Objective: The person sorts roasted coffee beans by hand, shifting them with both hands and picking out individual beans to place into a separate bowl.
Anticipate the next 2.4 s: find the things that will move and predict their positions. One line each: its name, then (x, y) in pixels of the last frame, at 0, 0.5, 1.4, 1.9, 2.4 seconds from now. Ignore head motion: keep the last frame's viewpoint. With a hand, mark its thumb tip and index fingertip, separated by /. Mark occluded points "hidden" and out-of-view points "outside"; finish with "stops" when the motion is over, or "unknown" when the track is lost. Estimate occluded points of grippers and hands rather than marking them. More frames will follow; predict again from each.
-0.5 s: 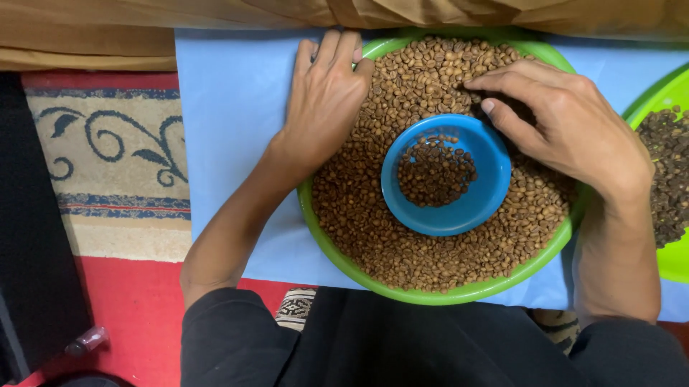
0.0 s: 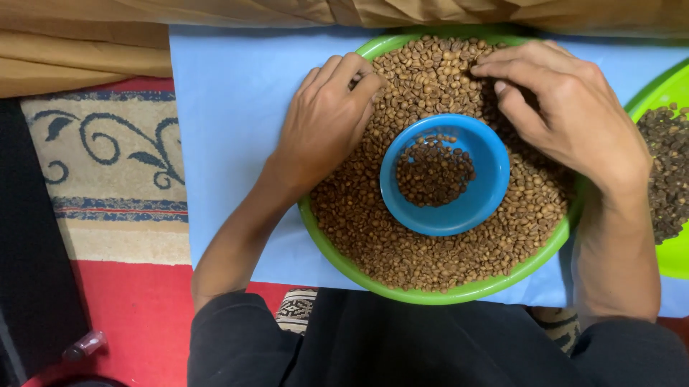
roasted coffee bean: hidden hidden hidden (386, 83) (415, 179)
left hand: (369, 88)/(376, 84) (381, 113)/(390, 95) (379, 58)/(379, 58) (382, 75)/(382, 81) (415, 178)/(409, 170)
right hand: (501, 89)/(483, 65) (484, 99)/(459, 73) (486, 104)/(465, 76) (480, 97)/(462, 70) (468, 94)/(451, 69)

